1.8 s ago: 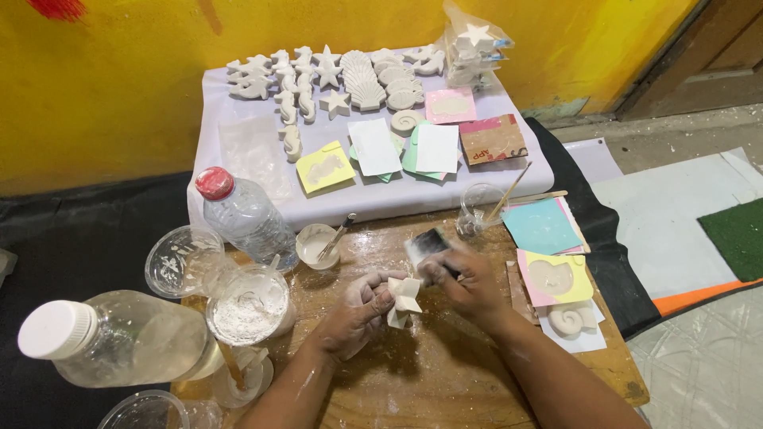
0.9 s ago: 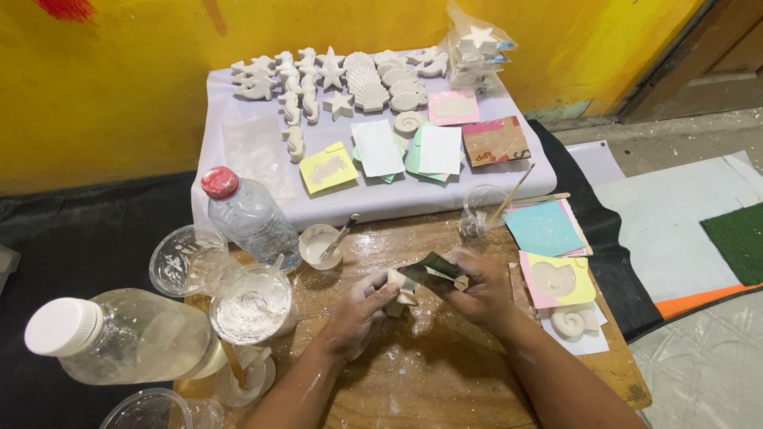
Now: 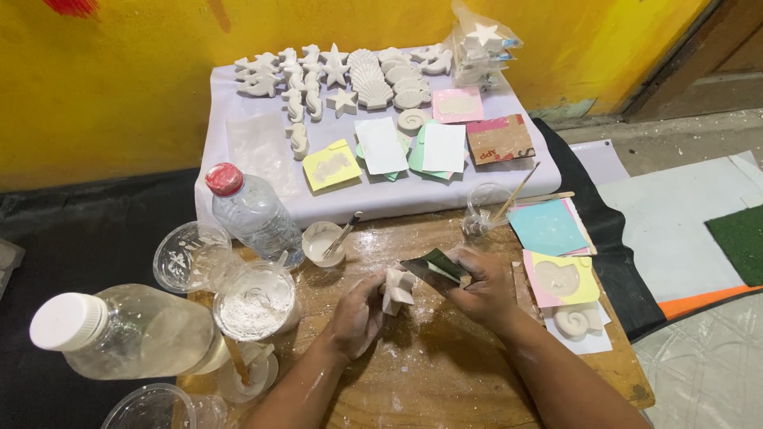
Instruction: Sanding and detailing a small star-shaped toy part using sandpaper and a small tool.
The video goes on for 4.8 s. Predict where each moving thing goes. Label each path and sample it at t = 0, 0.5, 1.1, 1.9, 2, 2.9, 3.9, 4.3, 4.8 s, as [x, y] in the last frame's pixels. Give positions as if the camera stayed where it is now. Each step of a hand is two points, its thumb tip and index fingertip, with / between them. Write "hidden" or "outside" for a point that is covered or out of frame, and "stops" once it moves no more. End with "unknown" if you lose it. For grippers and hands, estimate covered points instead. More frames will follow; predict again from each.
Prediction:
white plaster star: [398, 291] [403, 289] [403, 289] [400, 290] [401, 290] [401, 296] [401, 280] [403, 285] [423, 295]
folded dark sandpaper: [435, 269] [443, 258] [435, 267] [438, 272] [434, 279] [427, 275] [439, 272] [436, 272] [454, 250]
left hand: [378, 274]/[408, 282] [387, 282]/[399, 272] [389, 285]/[401, 274] [386, 286]/[398, 272] [387, 285]/[405, 275] [390, 284]/[400, 272] [398, 290]/[388, 267] [404, 293]/[394, 276] [411, 312]/[409, 286]
right hand: [430, 279]/[436, 277] [434, 266]/[436, 260] [433, 271]/[433, 272] [435, 278]/[437, 272] [433, 285]/[434, 282] [424, 287]/[433, 293] [431, 287]/[434, 283] [426, 282]/[429, 273] [446, 257]/[453, 273]

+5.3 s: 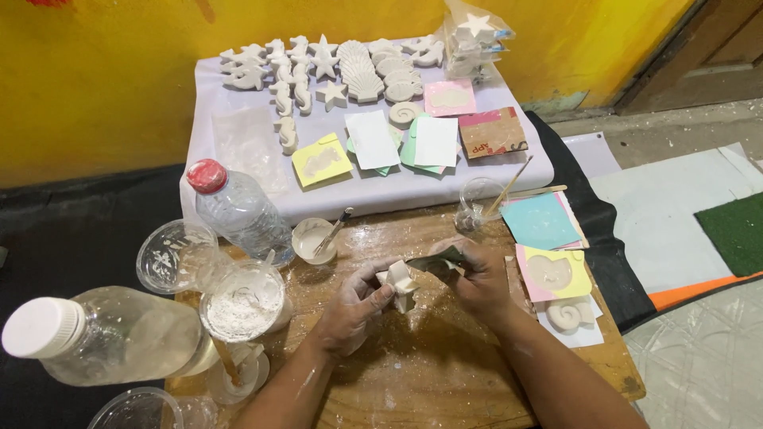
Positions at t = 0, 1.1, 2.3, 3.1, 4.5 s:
folded dark sandpaper: [439, 263] [428, 270] [435, 274] [419, 286] [422, 264]
left hand: [389, 291]/[396, 264] [390, 291]/[398, 253] [389, 287]/[398, 255] [386, 290]/[400, 259] [392, 294]/[390, 248]
right hand: [426, 266]/[423, 261] [429, 275]/[429, 268] [434, 277]/[433, 270] [421, 293]/[420, 280] [414, 297]/[417, 247]

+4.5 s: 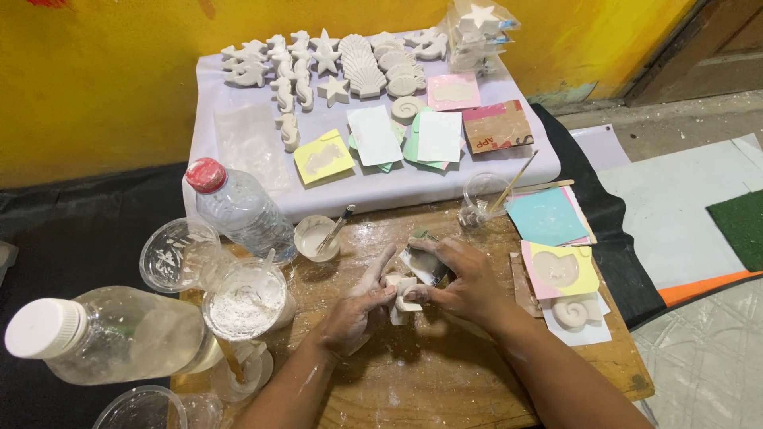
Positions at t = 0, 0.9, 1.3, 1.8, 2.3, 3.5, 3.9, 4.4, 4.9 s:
white plaster star: [402, 296] [401, 294] [400, 295] [391, 264] [390, 258] [355, 273] [365, 262] [377, 253] [378, 254]
folded dark sandpaper: [424, 261] [427, 256] [434, 248] [443, 233] [433, 237] [416, 249] stops
thin wooden-handled tool: [514, 181] [514, 181] [514, 181] [514, 181] [514, 181] [464, 187] [540, 179] [466, 283] [454, 304]
left hand: [394, 291]/[393, 245] [393, 285]/[391, 247] [388, 286]/[389, 245] [382, 280]/[377, 240] [390, 288]/[366, 236] [351, 282]/[343, 259] [352, 275]/[350, 253] [366, 265]/[360, 237] [367, 264]/[363, 240]
right hand: [417, 293]/[420, 244] [408, 294]/[418, 231] [413, 286]/[430, 225] [440, 243]/[454, 205] [437, 252]/[441, 222] [468, 186]/[485, 176] [528, 176]/[564, 158] [431, 276]/[420, 275] [416, 290]/[408, 290]

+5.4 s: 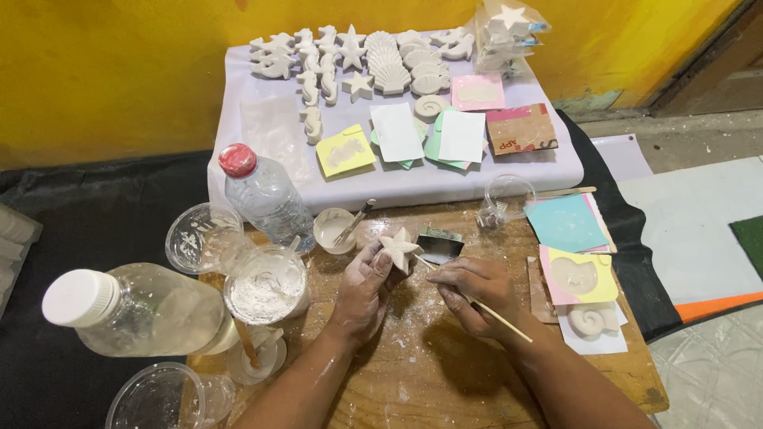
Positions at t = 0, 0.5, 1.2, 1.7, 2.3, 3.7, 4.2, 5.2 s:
white plaster star: [398, 249] [400, 249] [402, 251] [404, 253] [400, 250] [401, 259] [404, 268] [402, 270]
thin wooden-handled tool: [475, 300] [478, 307] [475, 304] [480, 303] [472, 301] [486, 289] [483, 285] [497, 283]
left hand: [386, 253]/[390, 236] [385, 251]/[392, 236] [382, 253]/[396, 239] [383, 252]/[401, 238] [382, 255]/[391, 242] [383, 267]/[387, 246] [390, 262]/[403, 243] [385, 265]/[403, 249]
right hand: [439, 284]/[429, 282] [443, 289]/[434, 288] [439, 296]/[429, 297] [445, 296]/[425, 296] [442, 286]/[431, 281] [455, 283]/[436, 278] [454, 278]/[437, 275] [464, 279]/[445, 277]

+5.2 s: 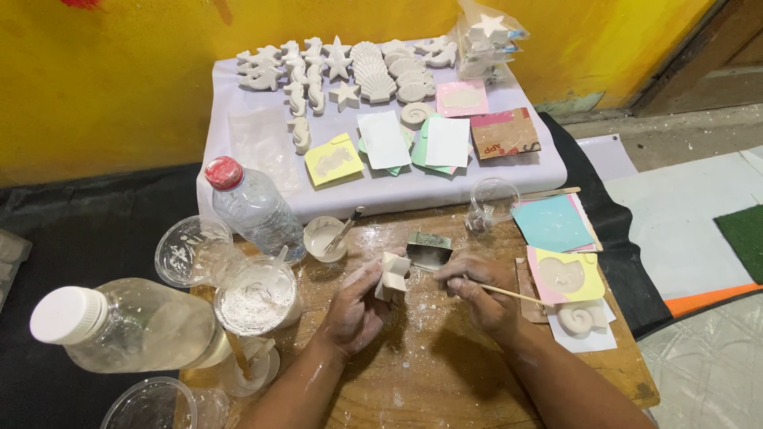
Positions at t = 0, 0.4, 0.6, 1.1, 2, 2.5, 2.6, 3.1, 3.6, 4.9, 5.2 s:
white plaster star: [392, 276] [394, 276] [397, 276] [400, 273] [400, 271] [402, 273] [403, 274] [404, 280] stops
thin wooden-handled tool: [483, 286] [486, 289] [478, 291] [480, 292] [490, 269] [482, 255] [486, 251] [488, 281] [479, 284] stops
left hand: [376, 272]/[393, 256] [375, 273]/[393, 255] [381, 274]/[397, 255] [386, 272]/[397, 252] [401, 283]/[397, 246] [419, 296]/[404, 262] [420, 298]/[405, 267] [414, 300]/[405, 269] [413, 292]/[413, 273] [405, 293]/[403, 268] [405, 298]/[405, 272]
right hand: [451, 283]/[434, 282] [452, 290]/[435, 288] [441, 293]/[427, 292] [448, 285]/[429, 289] [463, 259]/[451, 253] [454, 255]/[447, 257] [453, 251]/[447, 255] [444, 280]/[438, 290] [444, 279]/[437, 279] [440, 291]/[436, 298] [439, 283]/[434, 289]

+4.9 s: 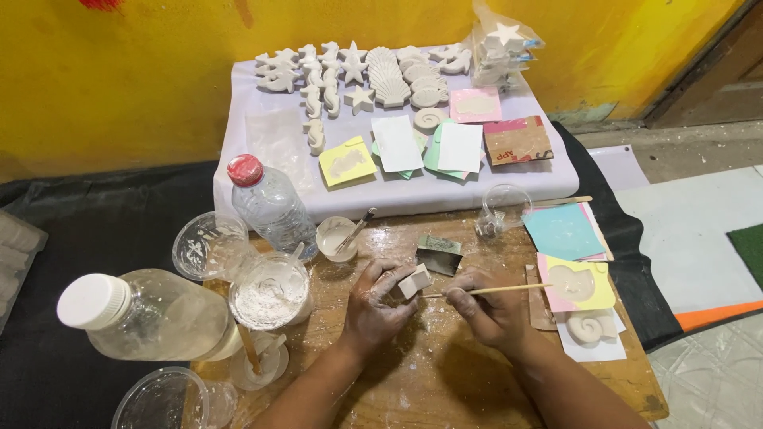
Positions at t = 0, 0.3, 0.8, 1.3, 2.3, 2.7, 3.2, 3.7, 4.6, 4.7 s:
white plaster star: [412, 282] [418, 284] [420, 286] [416, 291] [415, 290] [415, 290] [417, 289] [408, 274] [412, 266] [414, 268]
thin wooden-handled tool: [488, 291] [487, 285] [488, 283] [496, 285] [488, 295] [489, 300] [489, 303] [504, 293] [489, 289] [488, 292]
left hand: [413, 294]/[412, 269] [413, 299]/[414, 273] [418, 295]/[415, 276] [418, 300]/[415, 278] [421, 299]/[418, 278] [421, 300]/[410, 271] [424, 300]/[411, 272] [407, 280]/[402, 270] [391, 270]/[400, 257] [393, 272]/[402, 258]
right hand: [450, 292]/[445, 299] [449, 284]/[444, 290] [448, 282]/[443, 284] [464, 282]/[452, 284] [448, 293]/[437, 296] [443, 290]/[435, 285] [446, 291]/[438, 293] [470, 279]/[461, 273] [452, 282]/[447, 270] [447, 283]/[440, 277]

